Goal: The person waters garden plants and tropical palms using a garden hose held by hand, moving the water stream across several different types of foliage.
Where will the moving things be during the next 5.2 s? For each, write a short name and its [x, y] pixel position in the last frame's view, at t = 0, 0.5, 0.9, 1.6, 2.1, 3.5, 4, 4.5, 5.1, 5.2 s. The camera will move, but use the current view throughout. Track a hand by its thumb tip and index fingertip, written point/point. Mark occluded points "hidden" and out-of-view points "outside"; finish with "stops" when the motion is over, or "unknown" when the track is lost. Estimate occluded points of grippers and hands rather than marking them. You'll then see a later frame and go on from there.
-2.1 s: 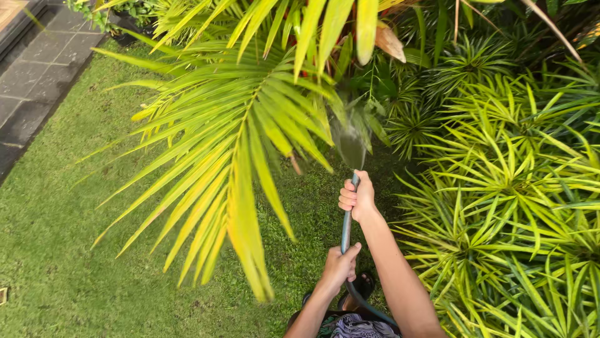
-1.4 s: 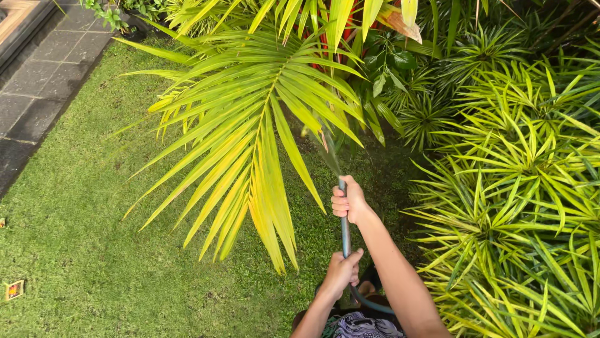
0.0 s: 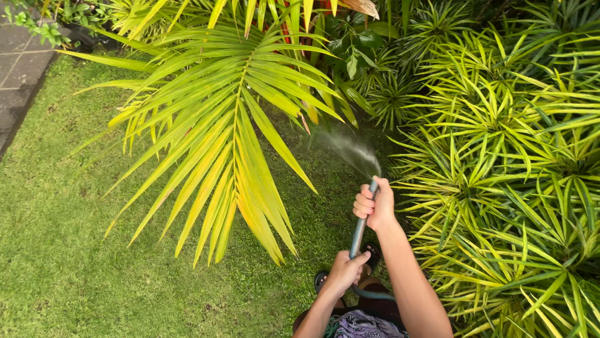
left hand: [368, 253]/[361, 263] [373, 259]/[366, 270] [374, 262]/[367, 274] [374, 264]/[363, 275] [367, 260]/[363, 272] [375, 251]/[365, 261] [373, 248]/[365, 261] [366, 247]/[361, 260] [371, 246]/[365, 258] [373, 244]/[369, 256]
right hand: [376, 176]/[375, 197] [380, 180]/[380, 201] [377, 183]/[379, 203] [378, 183]/[378, 205] [352, 180]/[358, 201] [381, 173]/[378, 200] [377, 171]/[374, 195] [349, 170]/[352, 191] [362, 168]/[362, 190] [367, 166]/[367, 190]

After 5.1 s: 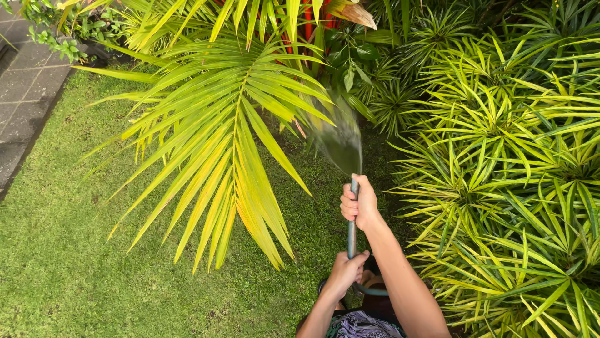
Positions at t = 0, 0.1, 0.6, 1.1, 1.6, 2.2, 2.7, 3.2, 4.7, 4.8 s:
gray-green garden hose: [352, 237] [354, 236] [370, 215] [391, 183] [403, 168] [408, 165] [411, 166] [426, 168] [439, 176] [439, 176]
left hand: [367, 252]/[361, 265] [369, 251]/[364, 262] [384, 231]/[377, 241] [404, 200]/[396, 209] [412, 185]/[407, 193] [420, 182]/[415, 191] [421, 182]/[416, 190] [435, 185]/[428, 194] [445, 194]/[438, 202] [445, 194]/[439, 202]
right hand: [356, 174]/[355, 196] [360, 173]/[360, 196] [378, 152]/[376, 177] [397, 123]/[398, 146] [411, 112]/[410, 135] [405, 109]/[410, 129] [415, 110]/[417, 132] [437, 109]/[436, 132] [466, 117]/[460, 141] [470, 119]/[461, 142]

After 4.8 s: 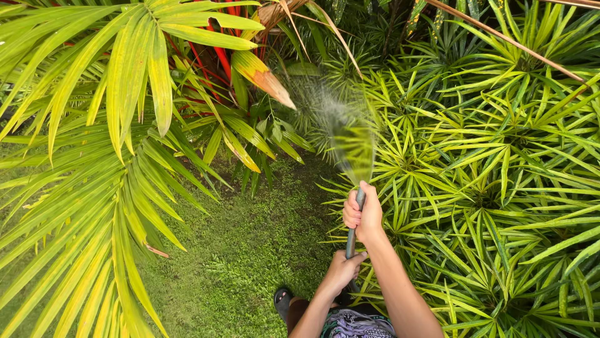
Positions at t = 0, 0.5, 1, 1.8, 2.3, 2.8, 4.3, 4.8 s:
gray-green garden hose: [351, 241] [345, 242] [341, 241] [342, 242] [325, 246] [304, 256] [297, 248] [306, 240]
left hand: [365, 253]/[360, 264] [360, 254]/[352, 266] [357, 256]/[351, 267] [356, 255]/[347, 268] [342, 258]/[338, 270] [325, 263]/[323, 275] [318, 256]/[317, 266] [326, 248]/[325, 258]
right hand: [365, 182]/[360, 208] [361, 182]/[356, 208] [342, 179]/[345, 203] [358, 183]/[353, 206] [322, 185]/[325, 208] [280, 202]/[290, 222] [268, 200]/[277, 215] [294, 184]/[299, 206]

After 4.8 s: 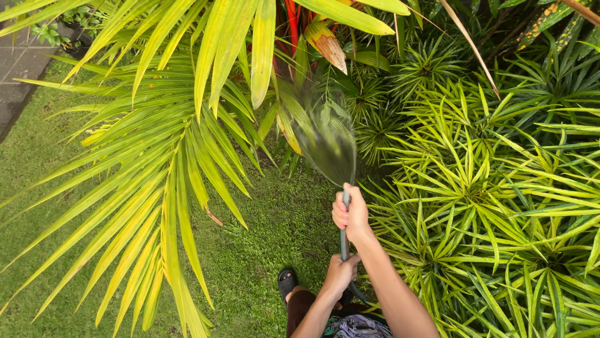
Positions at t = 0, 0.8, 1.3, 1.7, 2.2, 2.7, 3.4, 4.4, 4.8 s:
right hand: [348, 184]/[348, 208] [355, 193]/[349, 218] [337, 178]/[338, 201] [332, 178]/[337, 199] [329, 182]/[337, 203] [344, 183]/[344, 206] [343, 190]/[344, 215] [335, 189]/[341, 213] [352, 186]/[354, 210]

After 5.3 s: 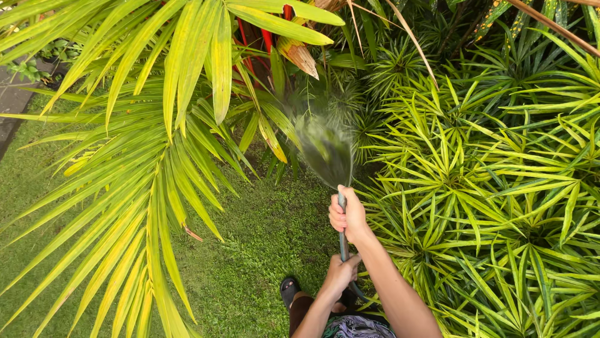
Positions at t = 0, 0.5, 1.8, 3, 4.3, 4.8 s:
gray-green garden hose: [342, 244] [345, 233] [305, 208] [307, 216] [319, 219] [322, 218]
left hand: [360, 254]/[355, 266] [363, 241]/[359, 253] [324, 214]/[317, 230] [325, 224]/[319, 240] [337, 226]/[334, 239] [340, 226]/[335, 241]
right hand: [342, 187]/[343, 210] [346, 172]/[349, 198] [302, 139]/[305, 168] [304, 149]/[308, 175] [315, 153]/[317, 182] [308, 152]/[313, 178]

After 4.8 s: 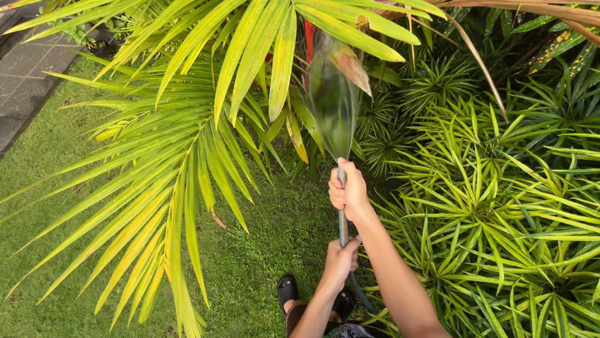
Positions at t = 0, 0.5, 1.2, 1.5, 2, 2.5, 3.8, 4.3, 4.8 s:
gray-green garden hose: [343, 226] [341, 227] [350, 235] [351, 236] [352, 227] [342, 224] [342, 226] [347, 227] [357, 228]
left hand: [358, 238]/[351, 252] [357, 237]/[350, 250] [364, 249]/[360, 261] [366, 249]/[362, 260] [368, 239]/[362, 252] [357, 238]/[348, 252] [359, 241]/[349, 256] [363, 242]/[353, 258] [371, 244]/[359, 259]
right hand: [342, 159]/[342, 185] [347, 165]/[344, 192] [354, 172]/[353, 199] [357, 173]/[355, 201] [364, 157]/[360, 187] [346, 153]/[347, 178] [348, 158]/[350, 181] [352, 158]/[354, 183] [373, 161]/[372, 185]

